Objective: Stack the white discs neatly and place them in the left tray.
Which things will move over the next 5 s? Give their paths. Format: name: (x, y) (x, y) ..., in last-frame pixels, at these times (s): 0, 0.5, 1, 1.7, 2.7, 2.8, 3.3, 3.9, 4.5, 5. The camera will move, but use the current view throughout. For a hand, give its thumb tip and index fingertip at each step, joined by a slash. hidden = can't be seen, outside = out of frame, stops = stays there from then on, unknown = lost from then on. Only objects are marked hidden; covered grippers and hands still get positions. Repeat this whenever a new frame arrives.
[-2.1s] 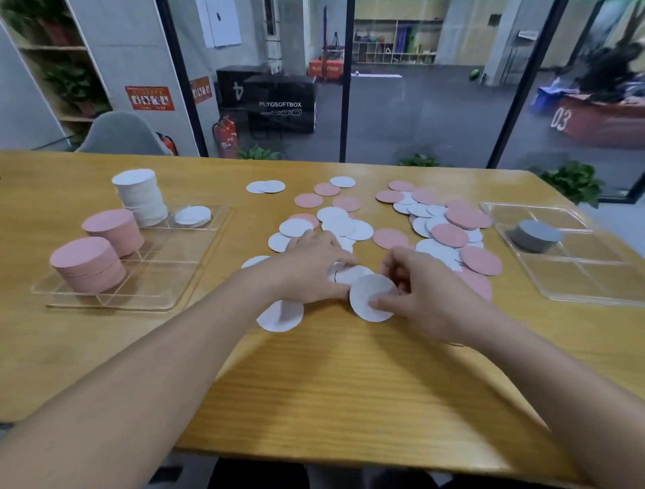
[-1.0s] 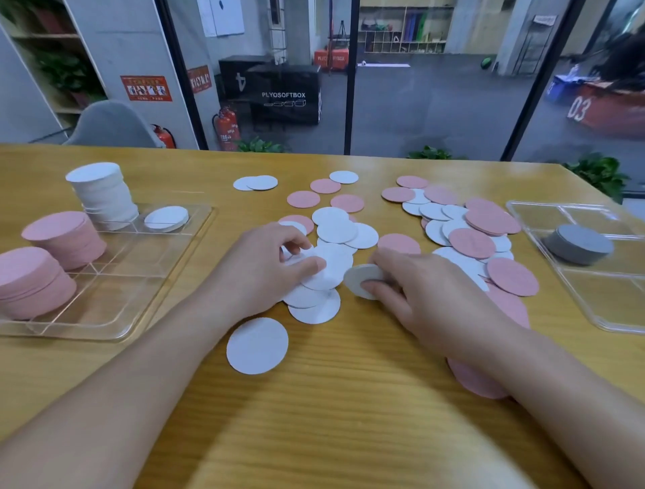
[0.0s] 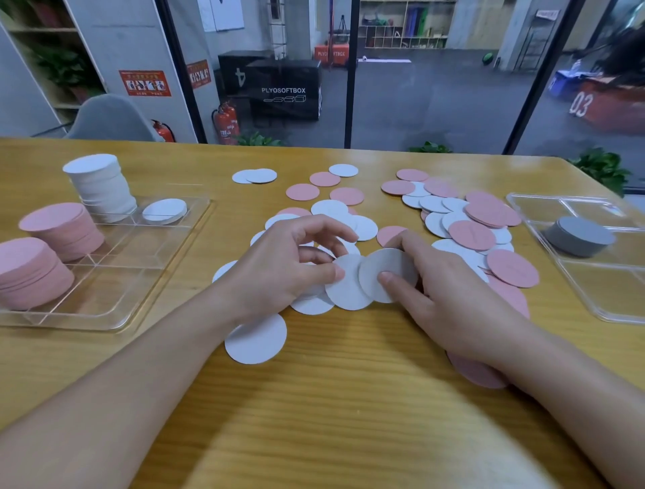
thick stack of white discs: (387, 275) (378, 287) (382, 286) (385, 284) (379, 291) stops
white disc: hidden (291, 242) (313, 251) (319, 263) hidden hidden hidden hidden hidden hidden
white disc: hidden (304, 284) (304, 284) (304, 284) (309, 287) (310, 287) (311, 287) (359, 289) hidden hidden
left hand: (336, 275)/(350, 243) (310, 245)/(310, 221) (322, 241)/(335, 229) (320, 244)/(324, 241) (311, 282)/(327, 261) (309, 296)/(311, 271) (312, 296)/(307, 265) (342, 282)/(362, 273) (322, 290)/(331, 271) (324, 304)/(331, 271)
right hand: (385, 276)/(391, 267) (376, 290)/(378, 281) (378, 290)/(386, 285) (383, 286)/(384, 276) (377, 294)/(381, 287) (377, 295)/(381, 287) (377, 293)/(383, 290) (379, 288)/(379, 265) (376, 295)/(385, 292) (376, 295)/(393, 299)

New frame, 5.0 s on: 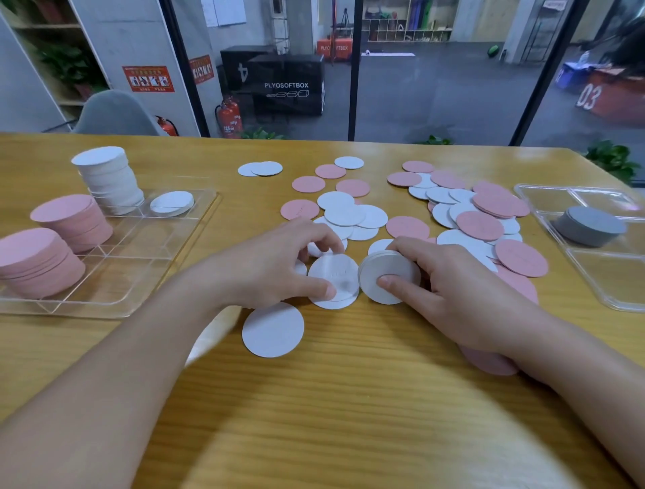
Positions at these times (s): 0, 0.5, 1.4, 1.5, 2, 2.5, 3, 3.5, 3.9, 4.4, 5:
thick stack of white discs: (389, 277) (387, 273) (386, 278) (386, 278) (386, 279) (383, 276) (381, 279) (378, 284) (380, 283) (375, 282) (371, 288)
white disc: (334, 277) (349, 265) hidden hidden hidden hidden hidden hidden hidden hidden hidden
white disc: (333, 291) (333, 291) (332, 283) (332, 273) (333, 245) (360, 272) hidden hidden hidden hidden hidden
white disc: (284, 278) (284, 278) (284, 278) (284, 278) (284, 278) (284, 278) (282, 277) (316, 260) (317, 261) (338, 284) hidden
left hand: (333, 292)/(339, 260) (333, 251)/(337, 251) (329, 307)/(335, 265) (333, 288)/(336, 251) (329, 235)/(322, 243) (337, 259)/(350, 250) (281, 279)/(283, 256) (300, 244)/(300, 244) (304, 258)/(306, 236) (320, 272)/(319, 267) (268, 348)/(295, 306)
right hand: (384, 283)/(402, 287) (385, 281)/(389, 270) (382, 285)/(399, 289) (382, 284)/(399, 289) (383, 285)/(400, 288) (381, 282)/(375, 267) (380, 283)/(396, 286) (377, 287)/(392, 290) (379, 284)/(389, 290) (375, 285)/(377, 281) (373, 292)/(380, 292)

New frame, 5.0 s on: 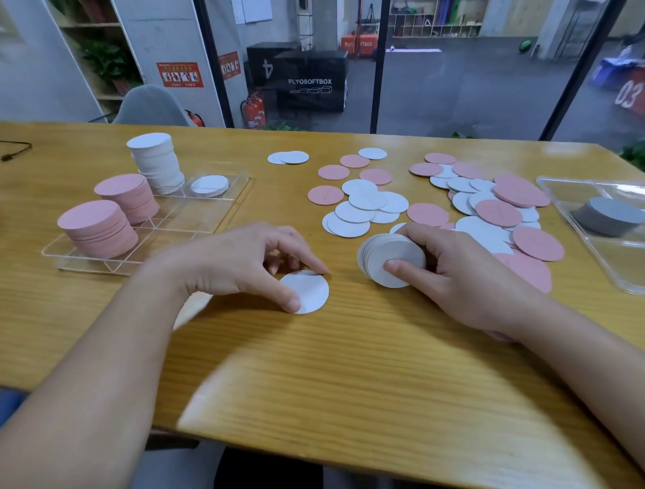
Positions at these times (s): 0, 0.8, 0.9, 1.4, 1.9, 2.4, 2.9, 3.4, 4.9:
thick stack of white discs: (392, 260) (421, 254) (424, 252) (429, 238) (428, 248) (427, 247) (425, 249) (423, 244) (416, 247)
white disc: (303, 291) (381, 230) (381, 235) (404, 237) hidden hidden hidden hidden hidden
white disc: hidden hidden hidden hidden (394, 238) (379, 254) (376, 231) (387, 237) hidden
left hand: (298, 308)/(323, 273) (386, 226)/(371, 221) (375, 238)/(384, 210) (386, 224)/(396, 222) (369, 238)/(388, 246) (383, 259)/(383, 242) (371, 199)/(363, 222) (374, 224)/(380, 220) (371, 230)/(368, 213)
right hand: (394, 264)/(400, 264) (421, 258)/(436, 263) (423, 257)/(432, 257) (431, 244)/(427, 235) (428, 251)/(442, 254) (427, 250)/(445, 255) (426, 253)/(444, 258) (423, 250)/(428, 244) (415, 253)/(427, 256)

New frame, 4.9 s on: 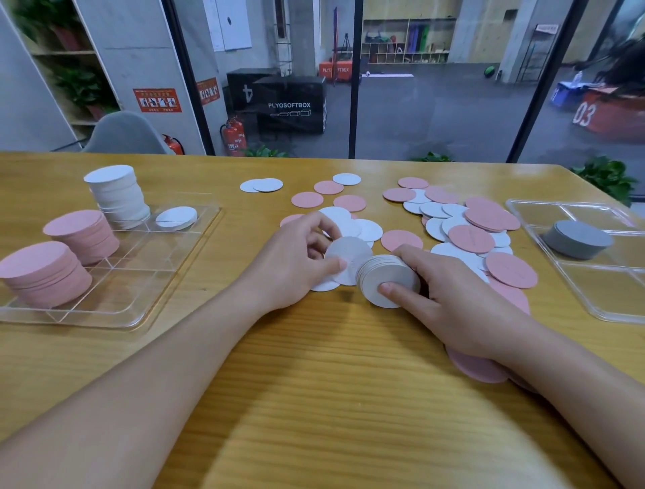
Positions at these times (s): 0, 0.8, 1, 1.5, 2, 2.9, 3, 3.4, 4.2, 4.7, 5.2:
thick stack of white discs: (388, 281) (386, 282) (387, 281) (386, 282) (388, 282) (385, 282) (385, 282) (385, 284) (387, 284) (379, 285) (346, 342)
white disc: (321, 276) (321, 276) (323, 273) (340, 268) (338, 251) (375, 279) hidden hidden hidden hidden hidden
left hand: (343, 263)/(338, 246) (328, 249)/(333, 250) (334, 282)/(306, 277) (341, 271)/(334, 249) (325, 236)/(323, 239) (349, 262)/(364, 262) (345, 257)/(358, 255) (347, 280)/(338, 269) (333, 260)/(339, 248) (367, 281)/(356, 279) (340, 326)/(298, 348)
right hand: (387, 288)/(400, 291) (383, 289)/(407, 296) (382, 289)/(407, 296) (382, 291)/(409, 298) (382, 291)/(402, 299) (383, 293)/(389, 289) (382, 291)/(398, 294) (381, 293)/(402, 297) (384, 293)/(402, 295) (379, 294)/(386, 284) (370, 323)/(366, 323)

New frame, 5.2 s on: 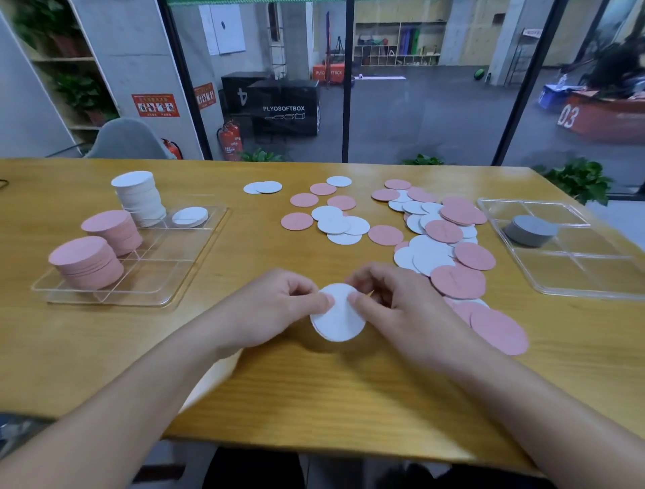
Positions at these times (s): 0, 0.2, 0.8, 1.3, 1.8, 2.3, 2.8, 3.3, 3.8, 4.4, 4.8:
thick stack of white discs: (338, 313) (333, 342) stops
thin stack of white discs: hidden hidden hidden hidden hidden hidden hidden hidden (394, 252) (377, 247) (392, 237)
white disc: hidden hidden hidden hidden hidden hidden hidden hidden (366, 250) (354, 256) (351, 249)
pink disc: (499, 331) (499, 331) (475, 321) (395, 279) (398, 289) stops
pink disc with writing: hidden (473, 327) (408, 296) (369, 277) (355, 288) stops
pink disc: (440, 320) (440, 320) (441, 316) (363, 288) stops
pink disc: (458, 281) (458, 281) (458, 281) (372, 249) (354, 250) (354, 251) (353, 252) hidden hidden hidden hidden
pink disc: (474, 255) (474, 255) (474, 255) (474, 255) (451, 255) (432, 255) (428, 268) (419, 271) hidden hidden hidden
pink disc: (443, 231) (443, 231) (443, 231) (443, 231) (429, 221) (394, 226) (394, 226) (369, 251) (357, 256) hidden hidden
overlapping pink discs: (459, 213) (459, 213) (459, 213) (459, 213) (459, 213) (412, 213) (403, 212) (378, 222) stops
left hand: (332, 297)/(299, 316) (326, 325)/(309, 327) (385, 281)/(383, 288) (361, 241)/(368, 237) (364, 251)/(366, 241) (364, 251)/(366, 238) (365, 251)/(366, 238) (358, 243)/(362, 232) (336, 251)/(343, 260) (356, 257)/(353, 241) (342, 232)/(340, 236)
right hand: (356, 295)/(352, 295) (348, 325)/(346, 328) (445, 322)/(473, 298) (380, 276)/(386, 253) (421, 222)/(430, 226) (422, 193)/(431, 193) (399, 208)/(413, 219) (392, 229)/(390, 223) (386, 252)/(388, 242) (384, 251)/(390, 235) (409, 229)/(405, 245)

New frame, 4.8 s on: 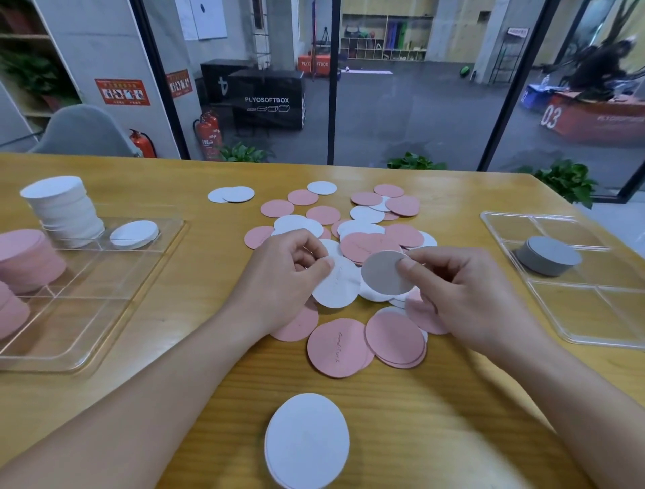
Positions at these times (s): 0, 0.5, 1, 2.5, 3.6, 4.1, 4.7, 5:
thin stack of white discs: (388, 272) (383, 290) (368, 294) (364, 294) (366, 296) (360, 298) (362, 299) (372, 285)
white disc: (336, 282) (360, 294) hidden hidden hidden hidden hidden hidden
white disc: hidden hidden (323, 254) (325, 254) (339, 292) hidden hidden hidden
white disc: hidden hidden hidden hidden hidden (299, 248) (302, 266) (332, 279)
left hand: (324, 262)/(322, 268) (341, 272)/(348, 274) (322, 276)/(305, 253) (306, 271)/(322, 266) (325, 274)/(330, 277) (295, 244)/(296, 225) (304, 267)/(307, 243) (317, 260)/(318, 268)
right hand: (410, 264)/(405, 283) (380, 294)/(378, 261) (368, 297)/(376, 299) (368, 298)/(388, 308) (368, 299)/(373, 292) (362, 300)/(369, 301) (364, 301)/(372, 303) (374, 289)/(379, 286)

